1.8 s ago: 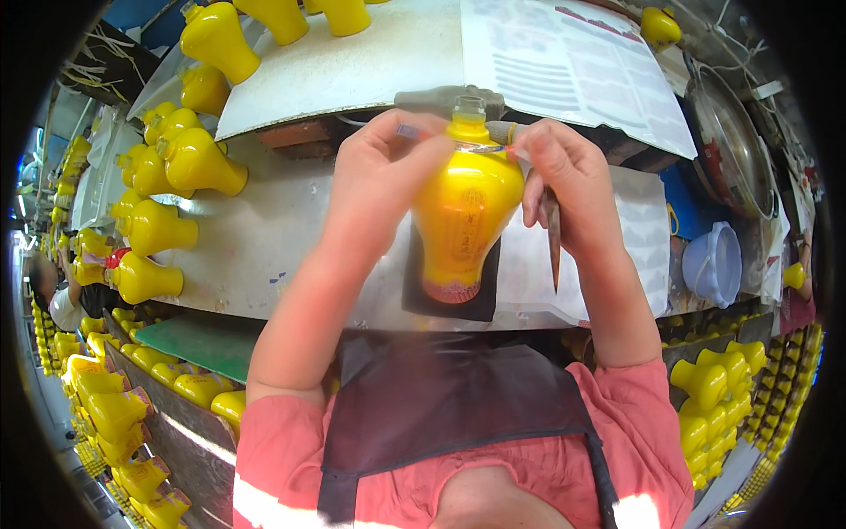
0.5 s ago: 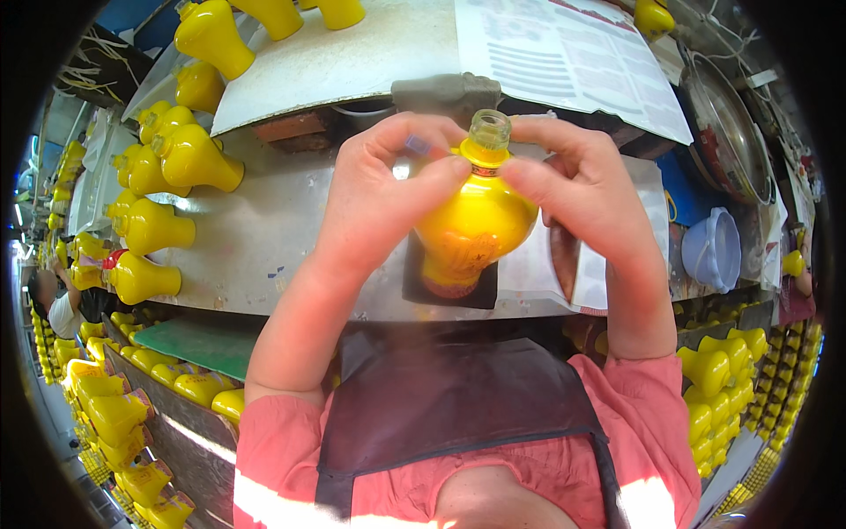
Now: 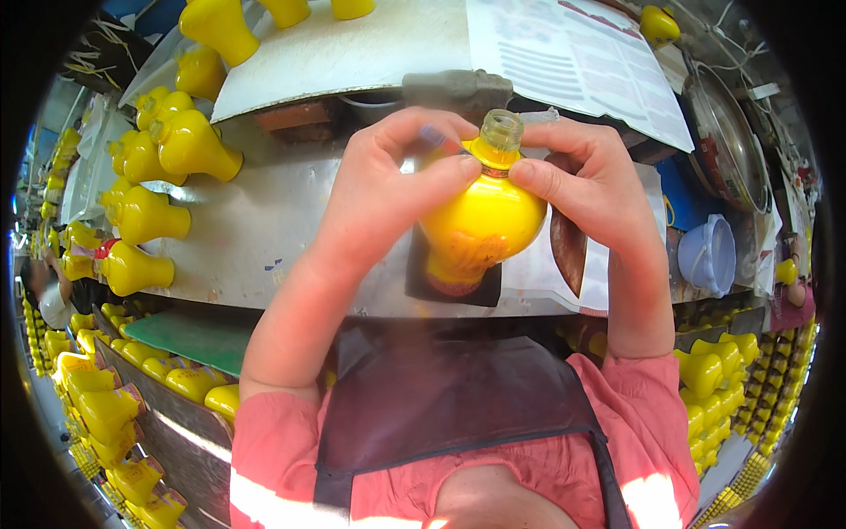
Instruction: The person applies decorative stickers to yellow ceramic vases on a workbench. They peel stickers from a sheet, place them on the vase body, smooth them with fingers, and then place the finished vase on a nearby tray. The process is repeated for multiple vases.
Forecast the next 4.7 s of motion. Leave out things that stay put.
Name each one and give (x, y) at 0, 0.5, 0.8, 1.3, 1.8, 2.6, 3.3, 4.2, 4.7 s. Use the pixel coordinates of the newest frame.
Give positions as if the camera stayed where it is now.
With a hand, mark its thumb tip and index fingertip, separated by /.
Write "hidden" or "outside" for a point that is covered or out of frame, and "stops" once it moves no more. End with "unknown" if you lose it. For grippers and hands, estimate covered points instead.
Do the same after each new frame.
brown pointed scraper: (568, 251) (570, 243) (571, 243) (572, 250) (570, 250) (564, 254) (559, 272) (576, 274) (550, 257)
left hand: (468, 167)/(454, 153) (473, 164)/(465, 149) (465, 160)/(463, 148) (461, 154)/(465, 146) (462, 186)/(456, 156) (478, 158)/(486, 120) (474, 172)/(479, 111) (479, 184)/(490, 126) (474, 184)/(488, 129)
right hand: (518, 168)/(502, 151) (516, 161)/(495, 141) (517, 163)/(497, 143) (523, 174)/(506, 147) (516, 172)/(502, 147) (517, 163)/(501, 148) (527, 192)/(526, 174) (526, 181)/(525, 187) (519, 167)/(524, 163)

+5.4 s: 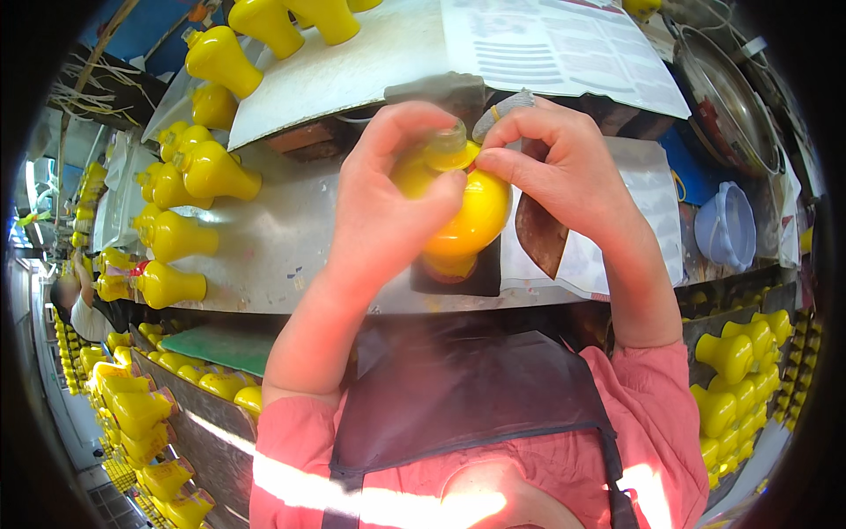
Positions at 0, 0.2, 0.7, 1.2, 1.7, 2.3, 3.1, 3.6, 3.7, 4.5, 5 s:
decorated yellow vase: (452, 206) (452, 206) (449, 210) (439, 201) (432, 191) (435, 188) (432, 184) (436, 185) (437, 184) (434, 191) (425, 198)
thin dark sticker strip: (469, 168) (464, 168) (449, 169) (433, 170) (425, 153) (425, 147) (424, 139) (423, 142) (422, 143) (420, 150) hidden
brown pointed scraper: (541, 235) (536, 230) (526, 252) (525, 231) (519, 202) (516, 197) (510, 193) (510, 194) (511, 194) (514, 201) (487, 250)
left hand: (452, 175)/(444, 125) (456, 167)/(445, 129) (454, 163)/(441, 141) (410, 153)/(410, 124) (410, 159)/(404, 112) (421, 145)/(402, 114) (406, 146)/(401, 106) (421, 138)/(401, 110) (420, 139)/(402, 106) (404, 149)/(414, 108) (418, 122)/(416, 111)
right hand: (488, 159)/(493, 151) (483, 153)/(493, 146) (485, 166)/(487, 157) (480, 148)/(472, 136) (442, 140)/(444, 132) (440, 124)/(441, 129) (443, 121)/(447, 118) (446, 124)/(450, 121) (448, 123)/(450, 119) (443, 137)/(448, 116) (458, 167)/(429, 146)

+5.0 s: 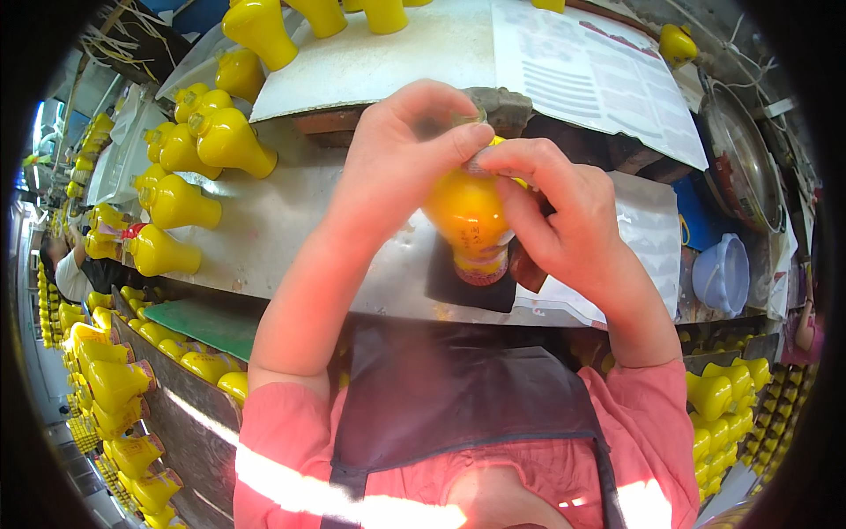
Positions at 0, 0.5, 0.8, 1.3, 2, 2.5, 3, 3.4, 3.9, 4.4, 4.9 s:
decorated yellow vase: (472, 208) (483, 216) (485, 221) (486, 228) (487, 207) (481, 200) (484, 203) (478, 209) (482, 219) stops
brown pointed scraper: (529, 268) (542, 288) (529, 304) (531, 308) (557, 257) (556, 232) (557, 233) (523, 284) (527, 296) (527, 303) (534, 306)
left hand: (477, 131)/(474, 119) (491, 152)/(484, 135) (501, 162)/(492, 142) (494, 164)/(488, 145) (479, 139)/(480, 116) (473, 161)/(473, 105) (479, 159)/(479, 107) (491, 134)/(481, 120) (496, 152)/(490, 137) (494, 159)/(485, 138) (486, 161)/(482, 143)
right hand: (511, 184)/(493, 158) (519, 213)/(508, 189) (515, 233)/(498, 218) (514, 228)/(500, 217) (533, 168)/(524, 149) (493, 149)/(496, 133) (503, 155)/(502, 142) (506, 196)/(484, 180) (514, 220)/(497, 205) (511, 227)/(492, 215) (516, 223)/(499, 209)

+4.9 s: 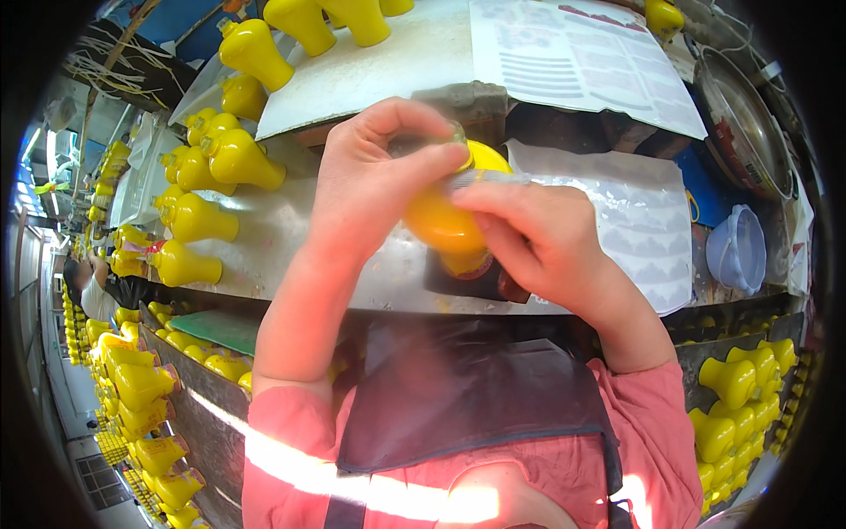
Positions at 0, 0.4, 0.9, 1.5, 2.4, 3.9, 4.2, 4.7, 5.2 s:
decorated yellow vase: (449, 212) (451, 211) (448, 217) (465, 216) (471, 206) (482, 204) (478, 212) (502, 204) (520, 205)
thin dark sticker strip: hidden hidden (449, 182) (465, 187) (472, 180) (468, 181) (470, 186) (474, 194) (481, 194)
brown pointed scraper: (512, 287) (520, 288) (520, 293) (540, 269) (534, 263) (504, 295) (478, 305) (573, 253) (574, 245)
left hand: (452, 151)/(446, 135) (455, 150)/(449, 134) (443, 155)/(443, 135) (458, 163)/(452, 140) (458, 184)/(448, 120) (433, 172)/(452, 132) (437, 183)/(456, 140) (476, 220)/(445, 130) (484, 218)/(457, 126)
right hand: (488, 207)/(464, 194) (491, 215)/(471, 195) (494, 213)/(471, 197) (503, 177)/(492, 158) (486, 169)/(482, 145) (501, 215)/(496, 189) (476, 242)/(452, 222) (506, 151)/(482, 113) (530, 141)/(500, 128)

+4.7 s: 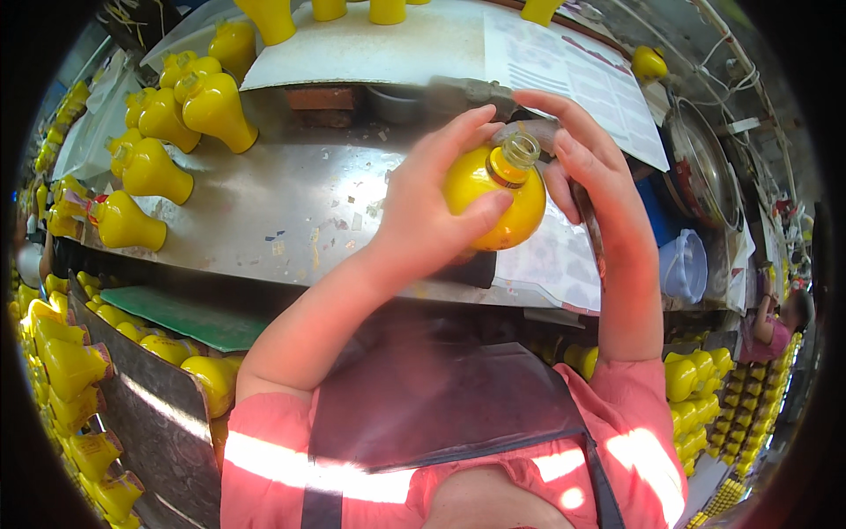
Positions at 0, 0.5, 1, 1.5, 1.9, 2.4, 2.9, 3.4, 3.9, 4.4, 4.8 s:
decorated yellow vase: (496, 196) (513, 199) (507, 205) (98, 424) (94, 450) (89, 431) (89, 426) (96, 429) (89, 435) stops
brown pointed scraper: (592, 235) (578, 233) (586, 246) (530, 126) (517, 105) (500, 122) (535, 165) (524, 168) (526, 181) (548, 199) (542, 210)
left hand: (501, 199)/(483, 114) (506, 199)/(504, 112) (501, 198)/(480, 191) (56, 406)/(58, 414) (59, 432)/(64, 439) (57, 421)/(61, 431) unknown
right hand: (559, 142)/(525, 108) (555, 142)/(526, 125) (600, 160)/(585, 146) (489, 36)/(464, 32) (464, 27)/(445, 34) (448, 56)/(435, 66) (494, 97)/(480, 105) (481, 107)/(469, 115) (480, 116)/(468, 125) (512, 134)/(501, 142) (503, 144)/(492, 151)

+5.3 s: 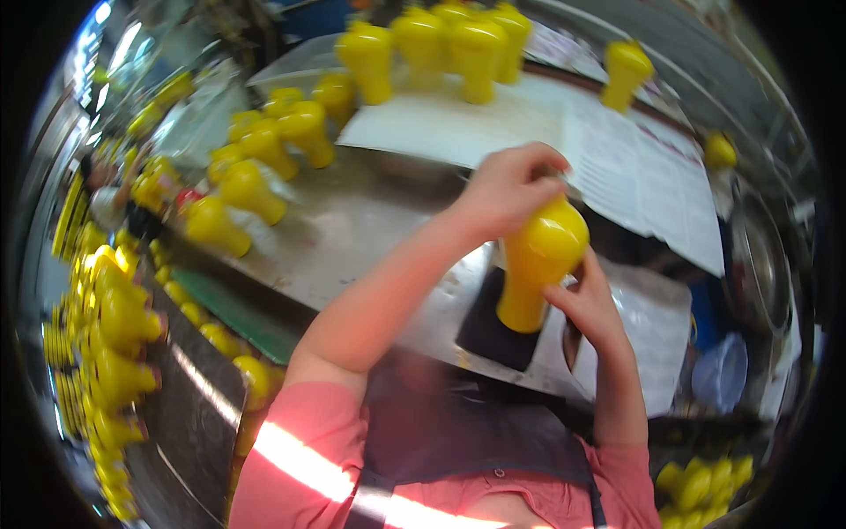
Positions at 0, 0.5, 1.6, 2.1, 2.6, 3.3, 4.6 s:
brown pointed scraper: (571, 341) (540, 343) (531, 348) (599, 323) (659, 219) (668, 213) (584, 365)
plain yellow vase: (539, 255) (533, 254) (527, 256) (519, 252) (513, 258) (519, 265) (538, 232)
pink patterned sticker strip: hidden hidden hidden (672, 143) (672, 143) (644, 155) (574, 274)
left hand: (551, 190)/(556, 180) (527, 270)/(507, 224) (523, 267)/(501, 216) (516, 283)/(496, 223) (508, 296)/(494, 241) (516, 308)/(497, 243) (554, 253)/(563, 251)
right hand: (545, 291)/(562, 238) (538, 292)/(583, 245) (537, 288)/(565, 252) (603, 260)/(602, 250) (662, 175)/(669, 162) (663, 176)/(650, 169) (591, 300)/(591, 265)

